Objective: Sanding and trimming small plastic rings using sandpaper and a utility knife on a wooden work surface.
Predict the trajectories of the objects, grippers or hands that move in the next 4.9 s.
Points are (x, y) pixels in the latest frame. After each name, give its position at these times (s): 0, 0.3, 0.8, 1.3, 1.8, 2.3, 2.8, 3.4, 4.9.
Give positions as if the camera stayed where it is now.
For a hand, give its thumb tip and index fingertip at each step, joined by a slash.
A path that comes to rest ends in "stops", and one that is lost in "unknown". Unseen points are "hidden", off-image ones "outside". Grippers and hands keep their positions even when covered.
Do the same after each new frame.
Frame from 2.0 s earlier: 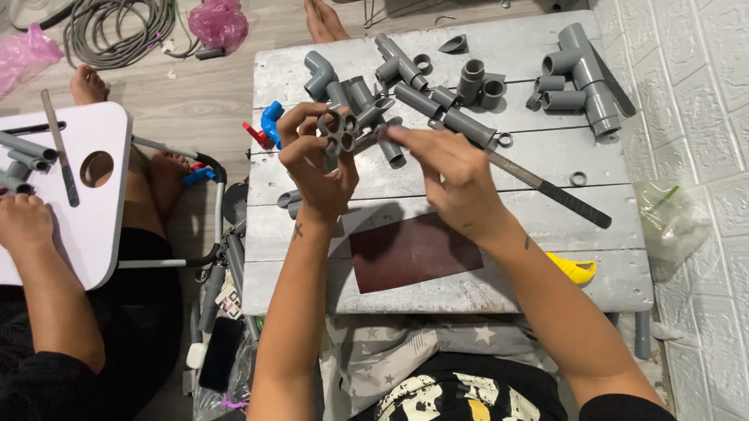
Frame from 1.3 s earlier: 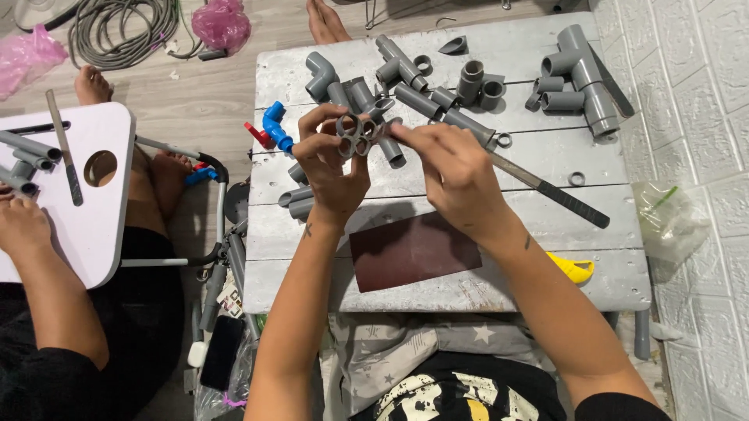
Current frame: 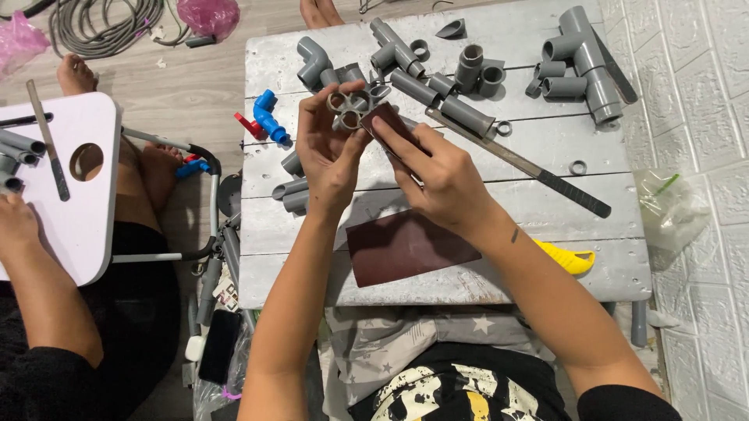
cluster of four grey plastic rings: (349, 109) (359, 109) hidden hidden hidden (380, 140) (388, 149) (385, 154) (376, 128)
small folded piece of brown sandpaper: (389, 124) (414, 107) (377, 104) (378, 104) (380, 104) (381, 103) (415, 100) (393, 122) (384, 112)
left hand: (366, 126)/(335, 86) (368, 125)/(343, 78) (397, 144)/(380, 97) (385, 147)/(383, 110) (384, 146)/(384, 105) (369, 154)/(377, 107) (372, 163)/(386, 108) (376, 163)/(388, 115) (374, 142)/(372, 96)
right hand: (393, 154)/(370, 120) (414, 136)/(397, 96) (390, 164)/(380, 106) (364, 203)/(371, 104) (357, 212)/(366, 111) (420, 166)/(384, 110) (429, 171)/(409, 111) (410, 180)/(387, 131) (392, 197)/(377, 128)

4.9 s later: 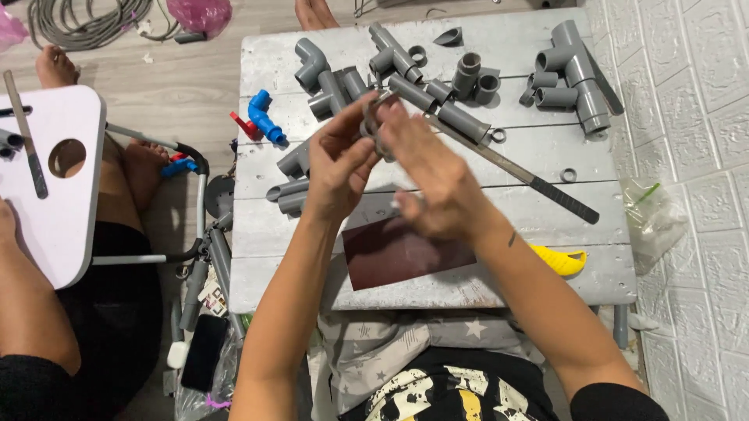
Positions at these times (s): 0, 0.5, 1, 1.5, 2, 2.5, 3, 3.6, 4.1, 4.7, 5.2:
cluster of four grey plastic rings: (377, 126) (383, 142) (389, 157) (417, 188) (439, 223) (434, 249) (439, 263) (435, 285) (436, 290) (410, 273) (421, 264)
small folded piece of brown sandpaper: (386, 110) (379, 112) (411, 117) (512, 151) stops
left hand: (375, 140)/(373, 94) (374, 153)/(378, 115) (379, 166)/(394, 120) (401, 187)/(434, 159) (422, 207)/(425, 211) (406, 245)/(410, 235) (424, 291)/(417, 237) (423, 300)/(402, 252) (439, 311)/(418, 252) (426, 289)/(413, 237) (426, 279)/(415, 236)
right hand: (393, 195)/(379, 126) (382, 209)/(367, 127) (436, 136)/(404, 99) (469, 190)/(456, 151) (470, 214)/(461, 202) (458, 232)/(453, 228) (454, 288)/(450, 282) (457, 311)/(449, 300) (458, 320)/(451, 309) (491, 266)/(491, 261) (565, 207)/(557, 180)

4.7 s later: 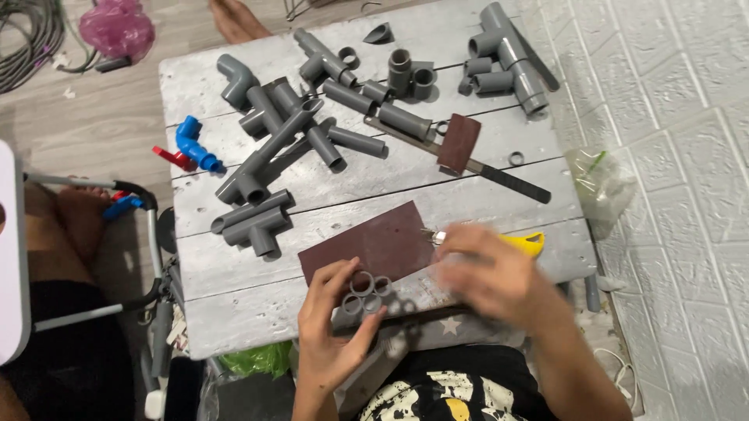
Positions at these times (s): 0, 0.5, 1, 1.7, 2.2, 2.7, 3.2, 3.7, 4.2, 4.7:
cluster of four grey plastic rings: (366, 294) (377, 280) (370, 270) (370, 270) (370, 270) (370, 270) (370, 270) (381, 270) (386, 286) (408, 312)
yellow utility knife: (515, 244) (515, 244) (458, 254) (460, 252) (442, 251) (442, 251) (442, 251) (463, 241) (477, 279) (444, 331)
left hand: (382, 312)/(359, 262) (382, 297)/(364, 258) (361, 304)/(354, 326) (401, 329)/(399, 341) (414, 319)/(422, 297) (517, 361)/(519, 339) (387, 286)/(373, 249) (385, 284)/(364, 244) (401, 306)/(363, 261) (415, 337)/(391, 327)
right hand: (441, 282)/(442, 276) (514, 199)/(503, 173) (478, 270)/(468, 234) (485, 260)/(466, 217) (455, 331)/(422, 262) (497, 292)/(458, 254) (470, 268)/(461, 240) (475, 247)/(470, 223) (482, 279)/(462, 242) (443, 312)/(426, 301)

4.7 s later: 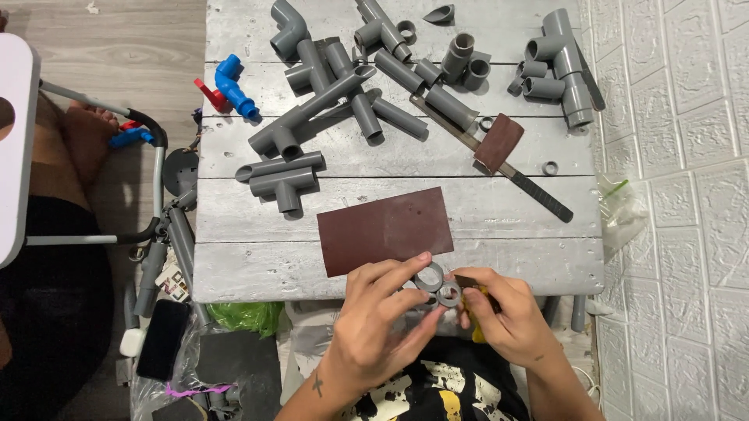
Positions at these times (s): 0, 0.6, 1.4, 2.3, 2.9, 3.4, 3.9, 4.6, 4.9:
cluster of four grey plastic rings: (434, 287) (404, 278) (414, 288) (414, 298) (420, 311) (418, 313) (416, 314) (386, 297) (402, 303)
yellow utility knife: (479, 306) (467, 297) hidden hidden hidden hidden hidden hidden hidden
left hand: (441, 310)/(425, 295) (396, 295)/(394, 271) (393, 297)/(398, 291) (399, 297)/(405, 261) (429, 363)/(429, 284) (426, 360)/(425, 282) (427, 364)/(424, 287) (397, 340)/(379, 266) (411, 351)/(397, 268)
right hand: (465, 293)/(449, 279) (476, 312)/(462, 288) (441, 311)/(442, 306) (443, 315)/(455, 315) (456, 334)/(458, 336) (454, 334)/(455, 335) (447, 330)/(459, 339) (447, 331)/(447, 328) (436, 321)/(435, 300)

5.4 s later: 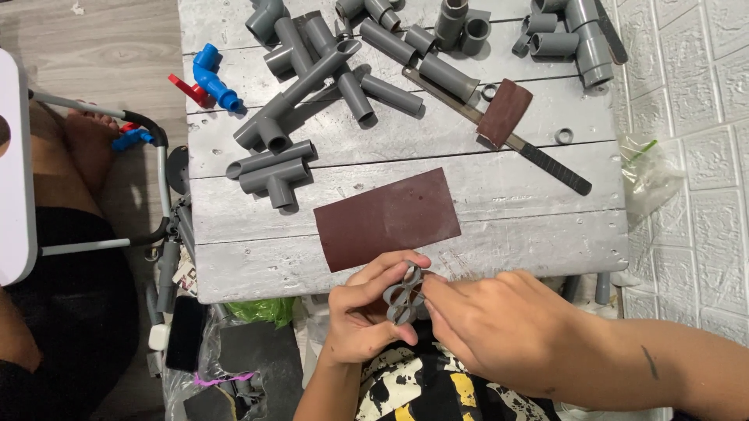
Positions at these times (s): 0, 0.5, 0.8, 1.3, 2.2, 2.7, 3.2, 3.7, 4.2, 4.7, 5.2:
cluster of four grey plastic rings: (404, 295) (411, 295) (414, 299) (414, 298) (403, 273) (407, 274) (389, 256) (396, 242) (397, 232) (386, 236) (399, 233)
yellow utility knife: hidden hidden hidden (572, 313) (493, 200) stops
left hand: (416, 347)/(407, 271) (425, 347)/(426, 271) (419, 350)/(432, 277) (406, 325)/(434, 270) (407, 311)/(410, 238) (419, 311)/(415, 236) (397, 288)/(387, 224) (404, 269)/(386, 201) (384, 246)/(364, 209) (379, 242)/(365, 207) (375, 242)/(362, 206)
right hand: (437, 316)/(440, 308) (442, 314)/(450, 310) (463, 292)/(457, 296) (469, 287)/(472, 293) (439, 261)/(429, 248) (422, 270)/(419, 265) (558, 172)/(557, 140) (413, 259)/(403, 240) (407, 240)/(387, 234) (400, 239)/(380, 236) (407, 246)/(390, 222)

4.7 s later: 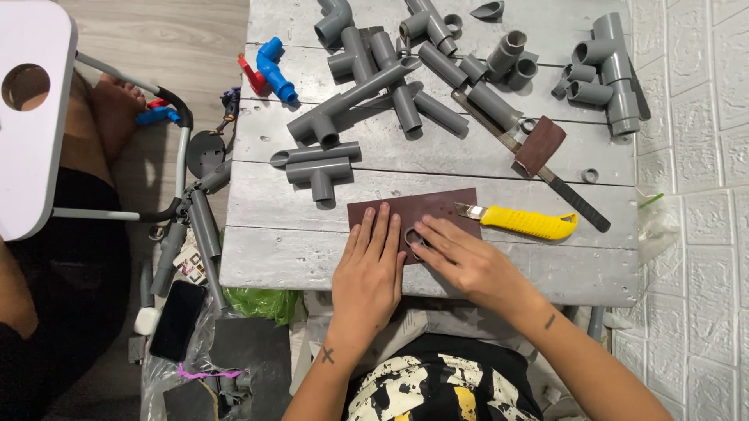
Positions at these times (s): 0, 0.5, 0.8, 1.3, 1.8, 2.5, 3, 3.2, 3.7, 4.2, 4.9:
cluster of four grey plastic rings: (421, 242) (434, 241) hidden hidden hidden hidden hidden (431, 233) (431, 233) (423, 229) (437, 223)
yellow utility knife: (521, 221) (521, 221) (521, 221) (521, 221) (521, 221) (521, 221) (521, 221) (521, 221) (440, 301) (165, 281) (271, 299)
left hand: (405, 249)/(396, 214) (402, 249)/(393, 212) (399, 248)/(394, 212) (396, 250)/(395, 211) (397, 250)/(386, 209) (396, 249)/(387, 207) (396, 249)/(385, 207) (396, 249)/(386, 207) (420, 345)/(422, 278) (182, 281)/(169, 282) (399, 254)/(387, 214)
right hand: (429, 249)/(411, 243) (433, 256)/(422, 230) (428, 266)/(413, 243) (423, 259)/(401, 238) (427, 244)/(403, 225) (423, 255)/(401, 234) (430, 240)/(410, 217) (473, 241)/(468, 218) (429, 330)/(440, 288) (417, 255)/(413, 218) (450, 259)/(426, 227)

